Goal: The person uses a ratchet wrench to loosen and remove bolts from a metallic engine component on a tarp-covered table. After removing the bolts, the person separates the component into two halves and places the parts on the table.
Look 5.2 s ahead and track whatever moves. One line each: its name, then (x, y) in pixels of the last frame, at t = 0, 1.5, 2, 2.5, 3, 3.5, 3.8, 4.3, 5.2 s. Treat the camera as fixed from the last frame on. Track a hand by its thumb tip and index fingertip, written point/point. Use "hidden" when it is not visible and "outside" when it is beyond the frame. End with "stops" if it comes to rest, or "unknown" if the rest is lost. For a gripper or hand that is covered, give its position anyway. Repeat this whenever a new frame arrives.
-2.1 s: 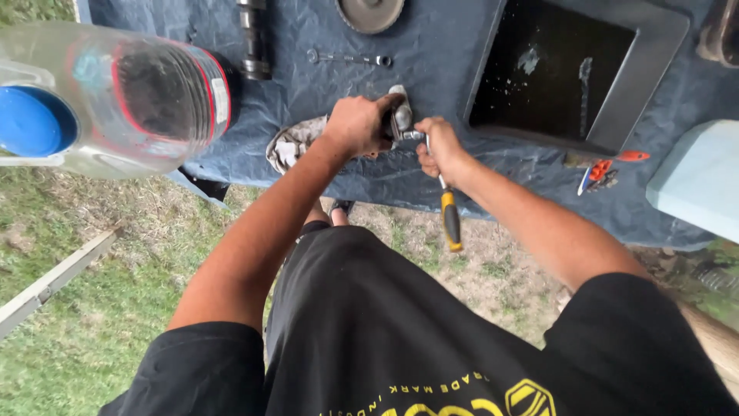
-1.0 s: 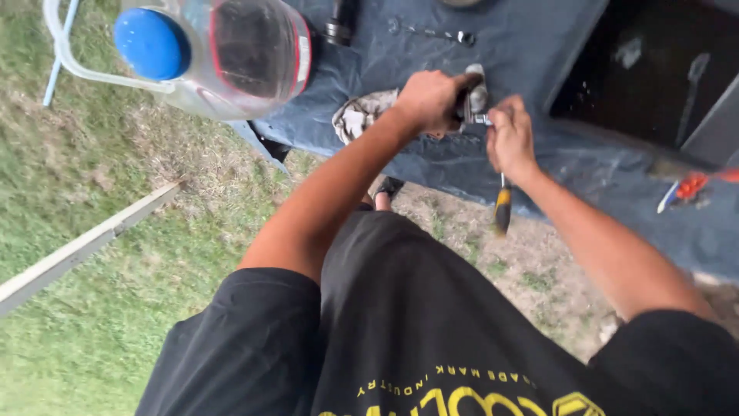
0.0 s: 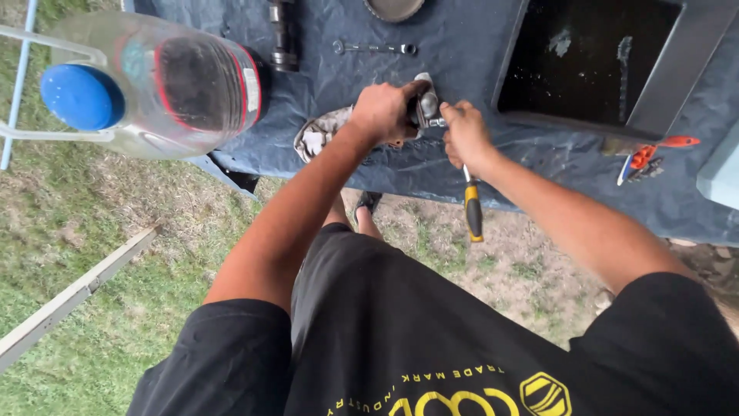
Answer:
ratchet wrench with yellow and black handle: (466, 174) (472, 176) (466, 178) (459, 184) (448, 193) (437, 179) (450, 179) (446, 183) (452, 182)
small metal engine pump housing: (420, 106) (424, 115) (424, 116) (425, 121) (425, 123) (417, 123) stops
left hand: (412, 131)/(426, 83) (413, 139)/(429, 94) (416, 139)/(427, 97) (411, 141)/(421, 109) (415, 145)/(426, 109) (407, 148)/(425, 106) (405, 142)/(427, 102) stops
right hand: (445, 103)/(451, 116) (450, 105)/(445, 127) (452, 115)/(444, 137) (450, 116)/(441, 137) (440, 122)/(433, 139) (440, 119)/(429, 131) (433, 146)/(438, 129) (438, 141)/(441, 132) (448, 129)/(444, 143)

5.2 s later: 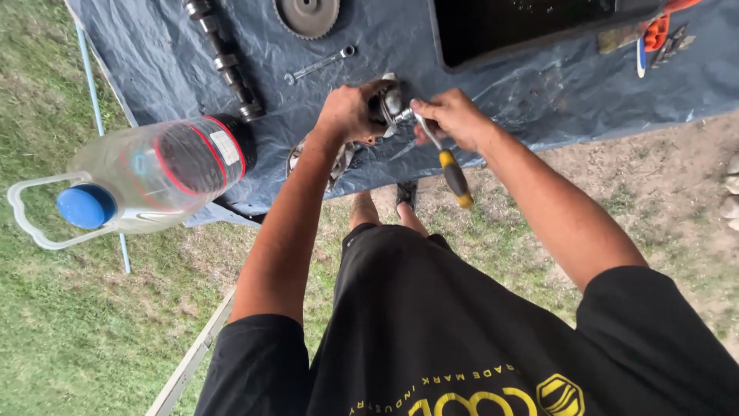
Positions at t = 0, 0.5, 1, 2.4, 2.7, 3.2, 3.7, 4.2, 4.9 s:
right hand: (412, 101)/(418, 116) (413, 113)/(415, 108) (409, 103)/(413, 113) (407, 109)/(419, 124) (407, 117)/(413, 117) (401, 105)/(411, 109) (406, 112)/(413, 102) stops

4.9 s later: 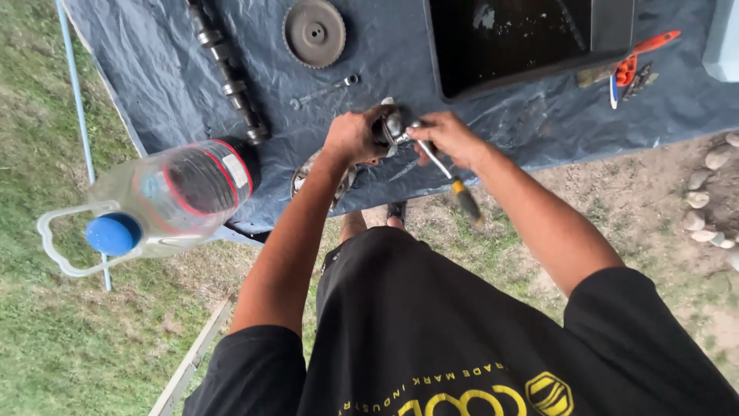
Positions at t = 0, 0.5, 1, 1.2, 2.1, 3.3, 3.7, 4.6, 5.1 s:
ratchet wrench with yellow and black handle: (445, 171) (440, 171) (442, 169) (439, 144) (522, 162) (474, 138) (445, 137) (392, 122) (376, 120)
small metal engine pump housing: (388, 127) (386, 125) (388, 124) (387, 132) (443, 132) (394, 201) (348, 162) (314, 148) (343, 131)
left hand: (386, 150)/(390, 109) (383, 146)/(387, 106) (385, 148)/(388, 107) (392, 157)/(397, 108) (438, 158)/(444, 104) (432, 214)/(397, 161) (374, 182)/(340, 136) (330, 167)/(307, 131) (355, 168)/(329, 118)
right hand: (408, 135)/(414, 133) (404, 126)/(409, 128) (411, 127)/(416, 135) (414, 152)/(414, 122) (478, 123)/(472, 112) (438, 166)/(418, 136) (386, 129)/(377, 115) (345, 100)/(353, 76) (358, 139)/(367, 143)

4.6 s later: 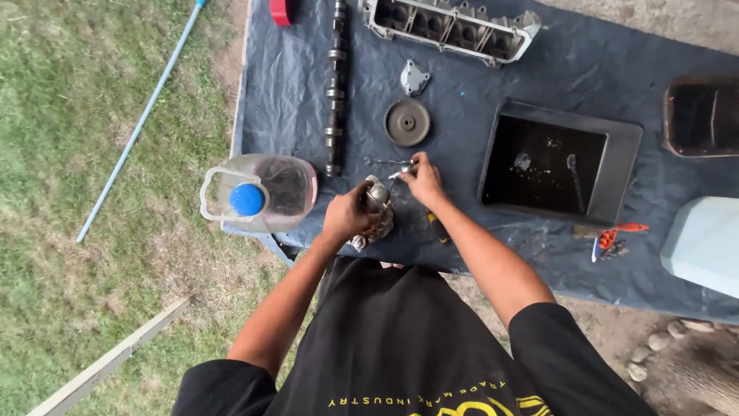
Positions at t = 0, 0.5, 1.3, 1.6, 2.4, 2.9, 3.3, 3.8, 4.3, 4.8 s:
ratchet wrench with yellow and black handle: (425, 203) (414, 198) (397, 189) stops
small metal engine pump housing: (373, 199) (400, 196) (542, 233) (586, 251) (648, 220) (656, 223) (649, 228) (657, 229) (649, 226) (634, 225)
left hand: (380, 218)/(372, 184) (399, 226)/(396, 183) (544, 261)/(554, 224) (580, 275)/(594, 240) (640, 247)/(667, 211) (658, 252)/(674, 216) (628, 255)/(661, 221) (639, 257)/(669, 220) (626, 252)/(653, 216) (618, 251)/(638, 214)
right hand: (400, 174)/(413, 159) (408, 206)/(412, 212) (541, 239)/(539, 240) (590, 255)/(579, 260) (644, 228)/(644, 232) (650, 232)/(651, 228) (651, 240)/(651, 236) (664, 246)/(656, 244) (655, 242)/(652, 244) (645, 235)/(643, 235)

